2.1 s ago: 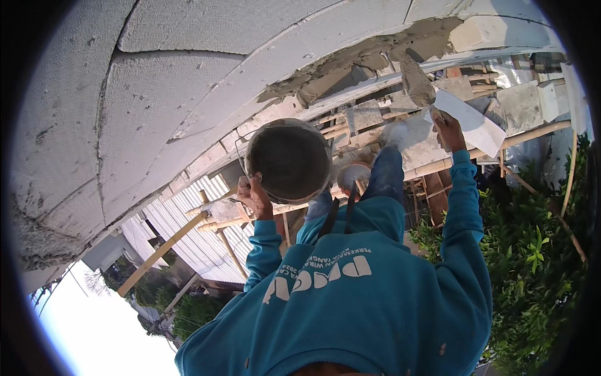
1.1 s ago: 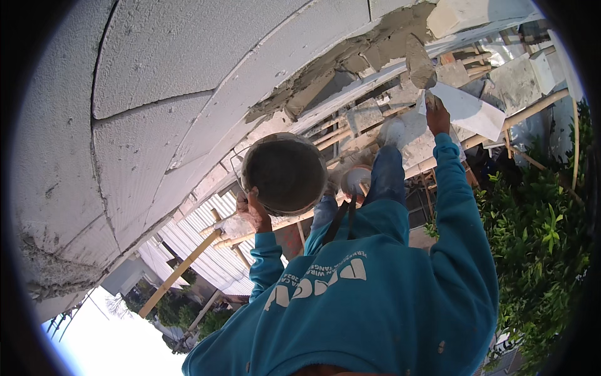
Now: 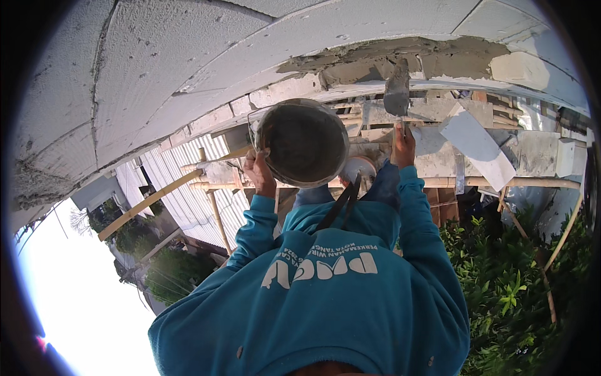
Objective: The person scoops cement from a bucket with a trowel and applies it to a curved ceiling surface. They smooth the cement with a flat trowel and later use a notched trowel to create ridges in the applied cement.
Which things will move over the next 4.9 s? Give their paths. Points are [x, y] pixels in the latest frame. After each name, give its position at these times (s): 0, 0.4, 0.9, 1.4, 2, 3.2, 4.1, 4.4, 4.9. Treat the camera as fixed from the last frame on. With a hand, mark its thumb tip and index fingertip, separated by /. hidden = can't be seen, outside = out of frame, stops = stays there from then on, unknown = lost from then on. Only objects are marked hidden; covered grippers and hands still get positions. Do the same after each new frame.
cement-coated mortar bucket: [301, 143] [255, 160] [241, 169] [242, 159] [217, 149] [211, 152] [201, 165] [199, 161] [224, 153]
pointed trowel with wooden handle: [397, 97] [346, 105] [330, 104] [311, 130] [230, 117] [235, 162] [246, 155] [204, 150] [254, 117]
left hand: [263, 152]/[265, 156] [230, 173]/[228, 182] [222, 184]/[221, 194] [226, 170]/[226, 183] [204, 158]/[197, 144] [190, 159]/[184, 150] [180, 173]/[179, 178] [181, 167]/[176, 158] [201, 152]/[199, 147]
right hand: [399, 127]/[397, 127] [351, 130]/[356, 132] [324, 135]/[337, 129] [323, 168]/[332, 151] [267, 117]/[258, 110] [272, 180]/[252, 157] [276, 177]/[265, 153] [244, 174]/[226, 158] [288, 160]/[279, 136]

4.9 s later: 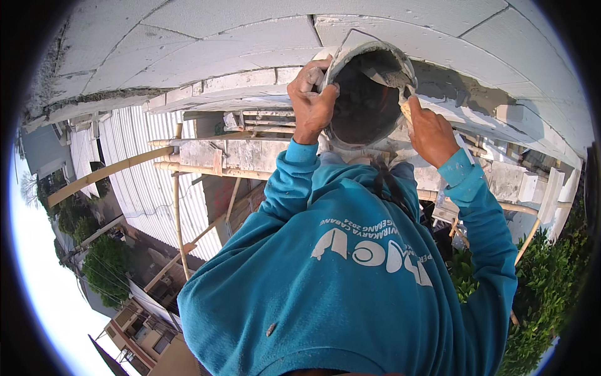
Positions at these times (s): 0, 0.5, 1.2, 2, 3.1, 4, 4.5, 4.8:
cement-coated mortar bucket: [366, 96] [368, 84] [392, 82] [438, 99] [508, 183] [463, 150] [442, 135] [449, 135]
pointed trowel with wooden handle: [393, 81] [385, 115] [410, 92] [446, 107] [464, 173] [481, 183] [474, 180] [480, 191]
left hand: [326, 86]/[327, 79] [332, 78]/[332, 68] [360, 73]/[362, 64] [419, 99]/[429, 91] [503, 159]/[504, 152] [458, 137]/[459, 136] [438, 128]/[441, 116] [441, 123]/[444, 114]
right hand: [414, 125]/[413, 104] [406, 151]/[408, 129] [411, 151]/[418, 127] [426, 158]/[442, 144] [448, 219]/[442, 211] [469, 195]/[464, 189] [464, 170]/[463, 171] [466, 194]/[464, 192]

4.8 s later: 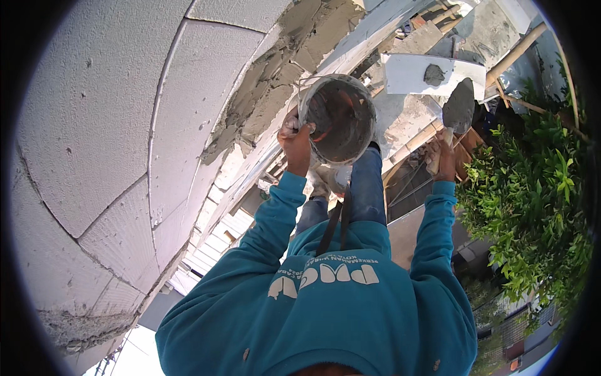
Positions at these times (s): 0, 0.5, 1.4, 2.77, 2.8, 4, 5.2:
cement-coated mortar bucket: [336, 119] [254, 235] [206, 349] outside outside [317, 175] [263, 210]
pointed trowel with wooden handle: [457, 113] [375, 131] [320, 166] [348, 221] [348, 230] [439, 125] [362, 135]
left hand: [311, 126]/[304, 110] [282, 165]/[279, 166] [206, 224]/[203, 225] [243, 313]/[235, 319] [249, 319]/[239, 325] [285, 177]/[282, 177] [265, 228]/[265, 231]
right hand: [439, 138]/[437, 134] [383, 196]/[396, 181] [355, 238]/[357, 221] [338, 260]/[357, 242] [339, 268]/[355, 248] [392, 140]/[401, 137] [364, 166]/[365, 164]

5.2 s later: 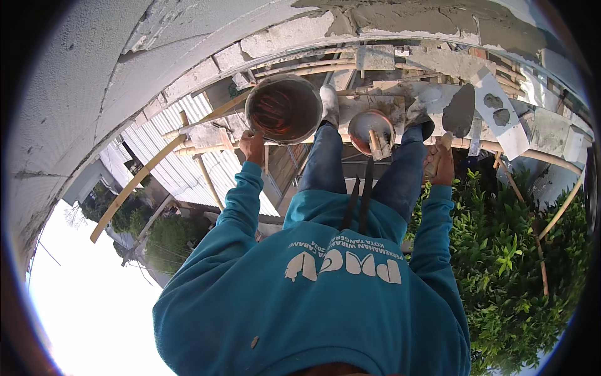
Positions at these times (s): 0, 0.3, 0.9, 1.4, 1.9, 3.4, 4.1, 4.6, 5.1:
cement-coated mortar bucket: [284, 109] [276, 122] [282, 136] [293, 124] hidden hidden hidden hidden hidden
pointed trowel with wooden handle: [456, 118] [438, 108] [423, 88] [432, 104] [457, 114] [487, 169] [465, 153] [442, 133] [499, 126]
orange water bucket: [371, 132] [371, 132] [371, 132] [371, 132] [366, 136] [458, 130] [452, 127] [458, 127] [458, 127]
left hand: [263, 130]/[260, 134] [268, 148]/[265, 145] [294, 160]/[285, 159] [317, 89]/[315, 88] [352, 128]/[345, 115] [443, 113]/[442, 109] [440, 112]/[439, 103] [450, 105]/[448, 97] [475, 84]/[466, 74]
right hand: [438, 142]/[437, 140] [432, 127]/[429, 124] [423, 113]/[422, 110] [414, 120]/[417, 121] [435, 128]/[435, 128] [455, 177]/[457, 178] [444, 169]/[445, 171] [429, 139]/[432, 141] [479, 141]/[486, 143]

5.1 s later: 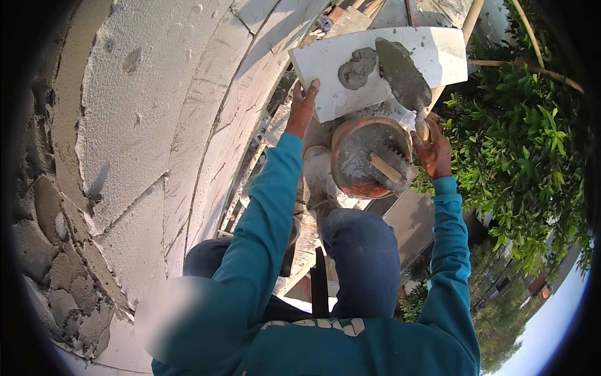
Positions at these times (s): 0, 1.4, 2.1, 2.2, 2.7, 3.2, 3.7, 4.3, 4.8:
pointed trowel with wooden handle: [408, 83] [453, 125] [378, 193] [394, 191] stops
notched rectangular trowel: [391, 170] [391, 170] [391, 170] [386, 169] [392, 172] [437, 168] [384, 135] [469, 66] [433, 54]
white lightweight concrete block: [379, 68] [371, 57] [374, 58] [369, 58] [373, 58] [373, 58] [372, 59] [366, 61] [365, 59]
left hand: [316, 82]/[303, 80] [301, 50]/[299, 60] [309, 52]/[304, 60] [308, 53]/[302, 61] [311, 51]/[306, 57] [311, 53]/[305, 58] [308, 55]/[305, 60] [299, 64]/[290, 56] [299, 65]/[292, 58]
right hand: [412, 137]/[423, 122] [454, 155]/[452, 161] [381, 198]/[390, 187] [387, 181]/[396, 167] [410, 181]/[417, 165] [434, 191]/[437, 176] [383, 156]/[395, 144] [480, 67]/[477, 70] [446, 51]/[446, 60]

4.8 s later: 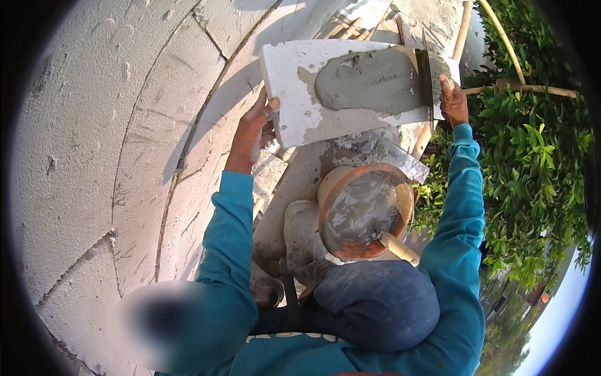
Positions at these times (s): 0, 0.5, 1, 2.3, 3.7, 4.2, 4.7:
notched rectangular trowel: [427, 83] [355, 80] [284, 103] [339, 73] [468, 122] [458, 97] [412, 83]
left hand: [277, 99]/[270, 93] [279, 96]/[274, 92] [265, 93]/[278, 92] [259, 102]/[274, 96] [256, 105]/[268, 103] [259, 105]/[273, 103] [261, 103]/[275, 101]
right hand: [441, 78]/[440, 88] [368, 73]/[376, 81] [300, 96]/[320, 97] [329, 82]/[346, 70] [469, 112]/[477, 120] [461, 92]/[463, 97] [423, 86]/[427, 87]

